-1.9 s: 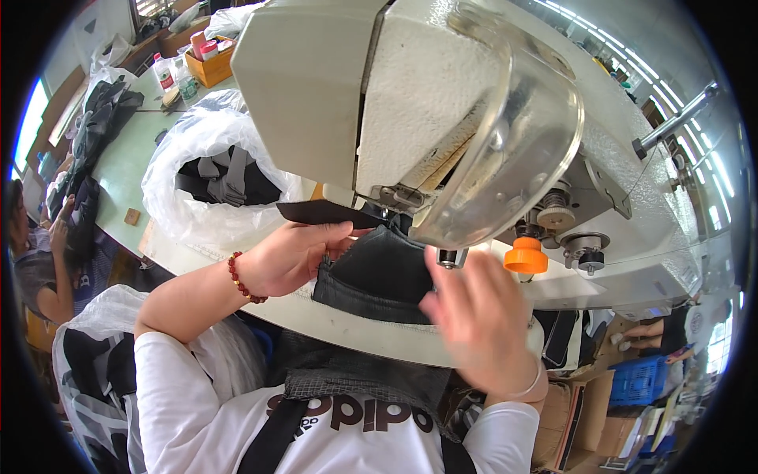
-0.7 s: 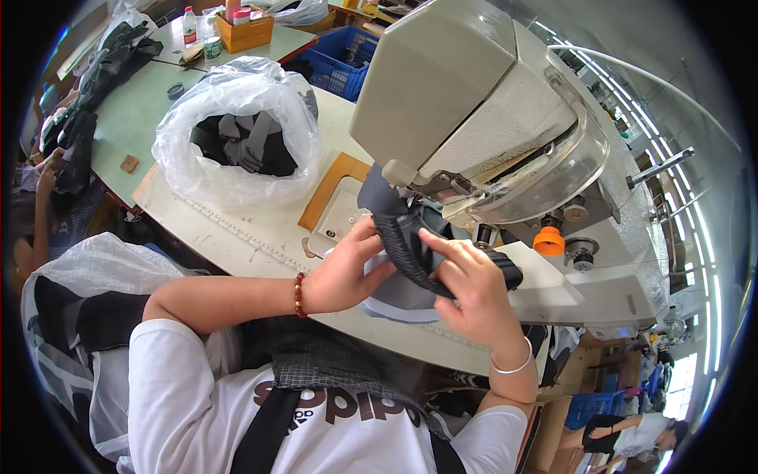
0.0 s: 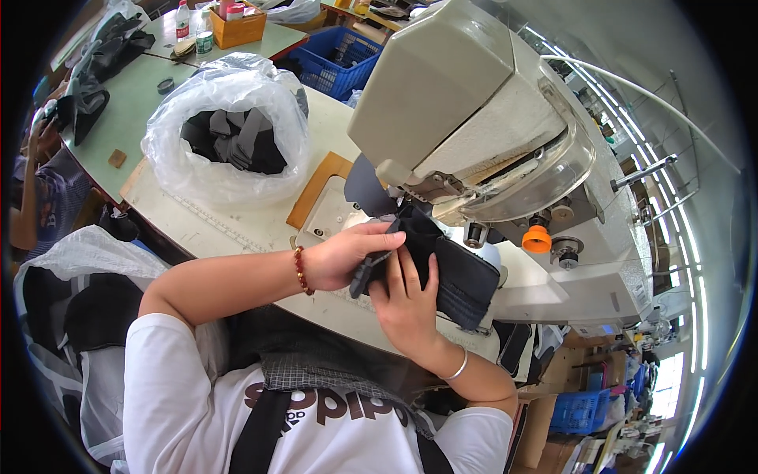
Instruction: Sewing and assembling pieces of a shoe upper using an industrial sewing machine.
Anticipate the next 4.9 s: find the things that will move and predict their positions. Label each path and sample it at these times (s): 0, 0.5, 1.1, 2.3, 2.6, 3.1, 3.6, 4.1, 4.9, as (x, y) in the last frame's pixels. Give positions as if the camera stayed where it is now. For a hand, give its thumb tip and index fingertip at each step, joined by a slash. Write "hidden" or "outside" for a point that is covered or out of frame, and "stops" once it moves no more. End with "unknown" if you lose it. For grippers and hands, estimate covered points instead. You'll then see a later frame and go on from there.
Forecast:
black and gray shoe upper: (426, 249) (418, 252) (395, 251) (386, 252) (386, 244) (387, 241) (392, 244) (383, 245) (392, 244)
left hand: (400, 230)/(413, 238) (394, 223)/(398, 234) (385, 217)/(378, 214) (356, 250)/(386, 228) (361, 223)/(378, 215) (375, 220)/(391, 207) (371, 253)/(374, 244) (352, 231)/(380, 215) (371, 260)/(368, 251)
right hand: (384, 288)/(391, 287) (388, 296)/(393, 292) (399, 298)/(402, 243) (397, 301)/(398, 263) (401, 300)/(402, 271) (408, 296)/(409, 270) (404, 292)/(408, 266) (409, 288)/(420, 283) (412, 279)/(412, 264)

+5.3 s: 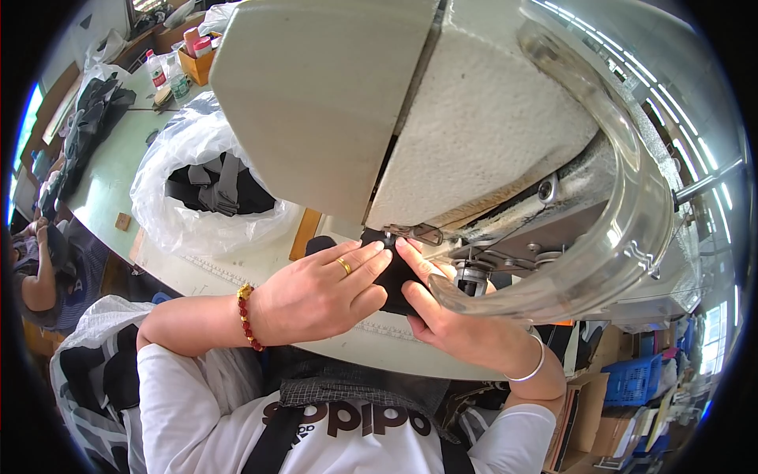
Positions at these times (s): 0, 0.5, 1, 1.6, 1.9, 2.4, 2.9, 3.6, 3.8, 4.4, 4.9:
black and gray shoe upper: (394, 275) (398, 275) (399, 271) (395, 263) (394, 279) (415, 285) (412, 290) (413, 280) (401, 283) (397, 283) (391, 270)
left hand: (367, 300)/(363, 291) (369, 299)/(364, 290) (369, 292)/(363, 283) (363, 294)/(364, 286) (370, 286)/(382, 269) (377, 278)/(397, 255) (377, 277)/(397, 255) (376, 281)/(395, 257) (377, 284)/(398, 256) (381, 274)/(396, 248) (372, 273)/(383, 256)
right hand: (435, 305)/(431, 292) (426, 312)/(424, 295) (425, 304)/(427, 287) (422, 317)/(423, 303) (418, 314)/(423, 300) (694, 307)/(688, 296) (703, 287)/(695, 281) (414, 378)/(419, 341) (424, 312)/(417, 279) (449, 290)/(421, 253) (400, 322)/(390, 299)

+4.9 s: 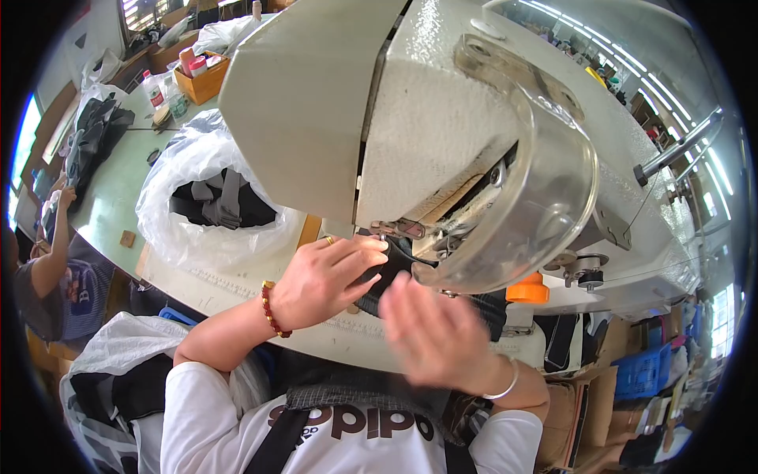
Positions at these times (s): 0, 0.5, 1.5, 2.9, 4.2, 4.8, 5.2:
black and gray shoe upper: (388, 273) (379, 276) (389, 283) (382, 281) (401, 271) (368, 268) (373, 269)
left hand: (372, 277)/(381, 260) (362, 250)/(368, 241) (359, 274)/(365, 267) (351, 255)/(364, 243) (370, 272)/(377, 252) (319, 282)/(352, 262) (331, 288)/(358, 272)
right hand: (400, 322)/(389, 300) (404, 297)/(407, 302) (423, 311)/(425, 311) (432, 300)/(418, 292) (438, 288)/(428, 271) (402, 293)/(401, 291) (393, 293)/(390, 288)

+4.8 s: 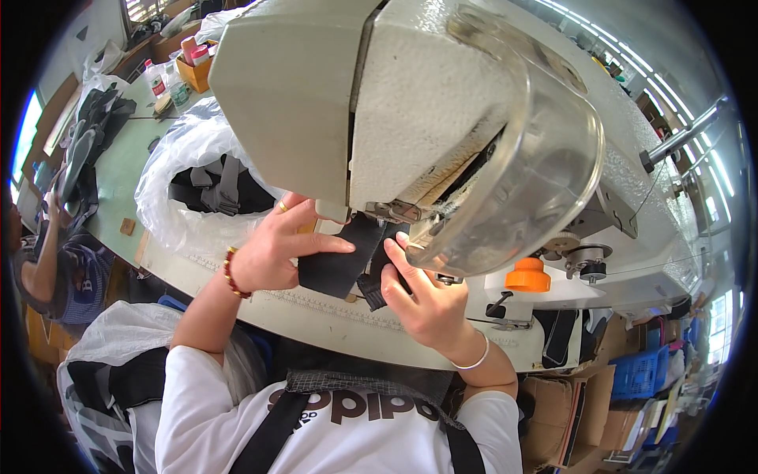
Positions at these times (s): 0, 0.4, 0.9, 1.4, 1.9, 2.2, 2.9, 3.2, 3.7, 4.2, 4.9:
black and gray shoe upper: (365, 255) (370, 256) (371, 257) (380, 249) (374, 251) (374, 252) (373, 251) (379, 248) (381, 246) (380, 249) (389, 238)
left hand: (315, 268)/(348, 248) (327, 274)/(355, 257) (338, 271)/(362, 251) (344, 247)/(364, 231) (335, 263)/(361, 256) (337, 266)/(361, 257) (346, 268)/(355, 260) (351, 270)/(358, 262) (352, 274)/(361, 264) (358, 254)/(366, 248) (363, 238)/(370, 226)
right hand: (399, 281)/(398, 278) (390, 280)/(387, 275) (399, 271)/(396, 265) (404, 273)/(389, 262) (407, 271)/(391, 268) (403, 271)/(389, 274) (398, 271)/(390, 266) (405, 271)/(395, 266) (397, 267)/(394, 264) (408, 253)/(400, 246) (412, 248)/(407, 239)

